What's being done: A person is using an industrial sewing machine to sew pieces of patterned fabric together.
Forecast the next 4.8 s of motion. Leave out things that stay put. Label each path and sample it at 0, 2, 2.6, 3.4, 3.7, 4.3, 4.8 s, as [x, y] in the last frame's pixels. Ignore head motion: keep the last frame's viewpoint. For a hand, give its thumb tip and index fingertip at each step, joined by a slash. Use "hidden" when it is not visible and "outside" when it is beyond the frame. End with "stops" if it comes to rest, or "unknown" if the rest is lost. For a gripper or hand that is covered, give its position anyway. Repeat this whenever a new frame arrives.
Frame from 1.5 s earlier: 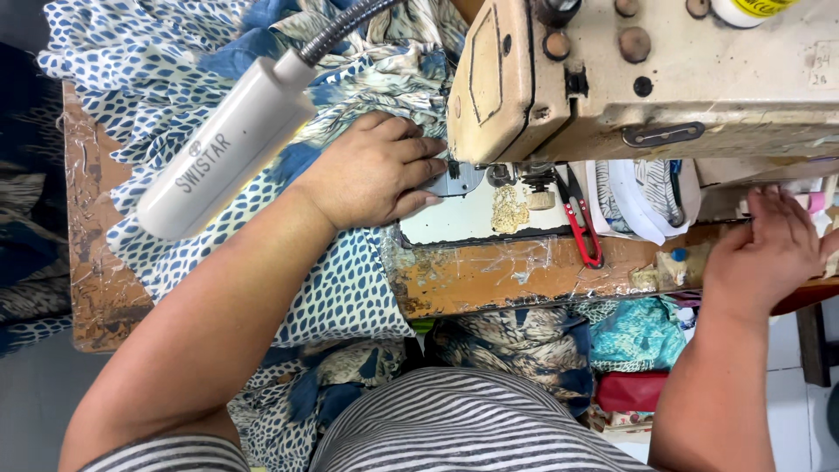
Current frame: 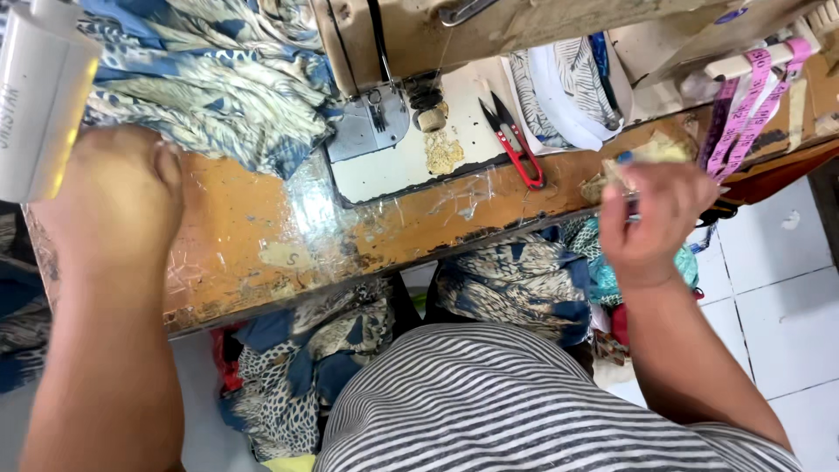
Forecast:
red thread snips: [514, 142] [514, 142] [514, 142] [514, 142] [514, 142] [500, 144] [486, 135]
blue and cream patterned fabric piece: [312, 361] hidden [187, 221] [187, 221] [187, 221] [150, 260] [351, 286]
blue and cream patterned fabric piece: [511, 282] [536, 267] [589, 308] [491, 352] [527, 326] [429, 378] [429, 378]
right hand: [616, 188]/[623, 175] [544, 275]/[552, 260] [653, 287]/[639, 257] [549, 292]/[552, 245] [641, 295]/[644, 277] [516, 188]/[515, 158] [499, 165]/[487, 141]

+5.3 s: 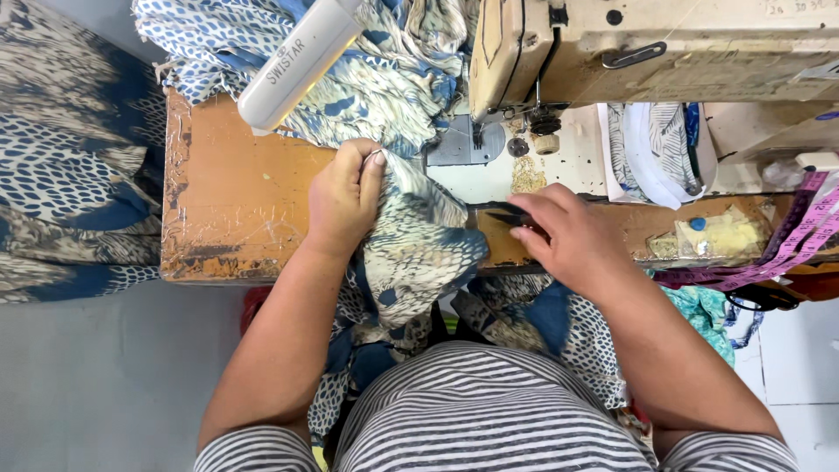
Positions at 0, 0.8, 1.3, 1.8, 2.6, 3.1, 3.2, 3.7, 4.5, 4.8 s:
red thread snips: [511, 215] [487, 217] [524, 197] [558, 178] stops
blue and cream patterned fabric piece: [413, 243] [414, 241] [406, 240] [235, 222] [431, 232] [432, 264] [395, 267] [378, 201] [367, 196] [356, 198]
blue and cream patterned fabric piece: [367, 347] [367, 347] [367, 347] [367, 347] [367, 347] [367, 347] [367, 347] [367, 347] [335, 353] [337, 349]
left hand: [378, 158]/[378, 154] [388, 160]/[384, 155] [339, 140]/[347, 142] outside [378, 229]/[345, 206] [340, 328]/[355, 292] [249, 288]/[266, 261] [272, 116]/[246, 71] [352, 317]/[348, 306] [351, 287]/[345, 273]
right hand: [519, 232]/[515, 198] [488, 225]/[477, 207] [512, 201]/[525, 173] [328, 316]/[325, 301] [490, 216]/[487, 193] [581, 171]/[574, 173] [588, 185]/[588, 184] [512, 208]/[510, 179] [455, 231]/[465, 190] [454, 233]/[464, 190]

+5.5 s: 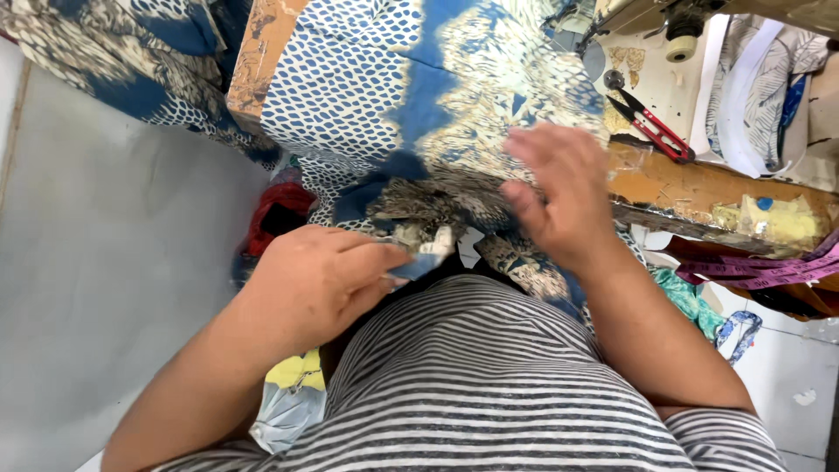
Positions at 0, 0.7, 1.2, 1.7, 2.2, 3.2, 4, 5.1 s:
red thread snips: [652, 127] [652, 127] [652, 127] [651, 100] [619, 178] [626, 142] [734, 129] [734, 129]
blue and cream patterned fabric piece: [400, 243] [541, 73] [534, 55] [518, 79] [525, 82] [502, 81] [492, 95] [536, 137]
left hand: [391, 275]/[404, 257] outside [557, 182]/[552, 148] [570, 202]/[560, 168] [571, 195]/[566, 189] [563, 224]/[567, 216] [463, 27]/[468, 14] [522, 134]/[521, 128]
right hand: [502, 203]/[500, 147] [649, 140]/[661, 137] [641, 106]/[615, 76] [656, 125]/[663, 112] [616, 197]/[637, 171] [609, 160]/[628, 146] [583, 166]/[591, 151] [611, 130]/[602, 108]

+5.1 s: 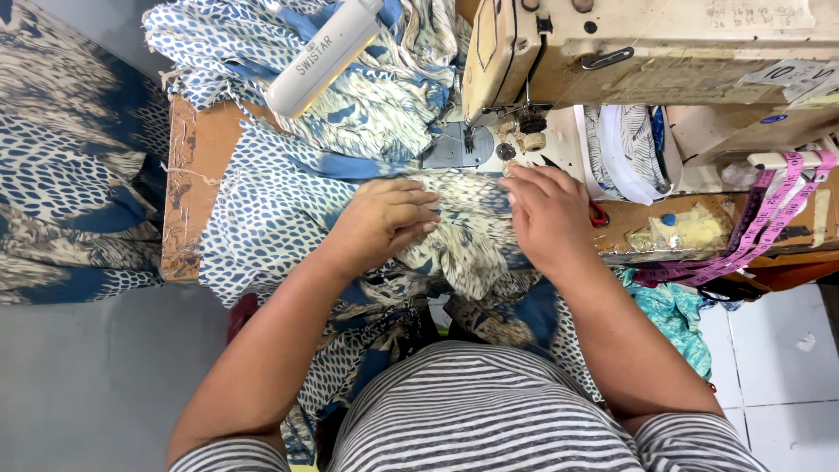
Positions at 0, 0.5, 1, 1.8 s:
blue and cream patterned fabric piece: [439, 229] [436, 244] [480, 224] [507, 230]
left hand: [435, 225]/[434, 219] [412, 228]/[418, 218] [492, 213]/[493, 206] [505, 227]/[532, 178]
right hand: [512, 200]/[500, 184] [492, 253]/[495, 243] [519, 243]/[520, 216] [516, 253]/[510, 247]

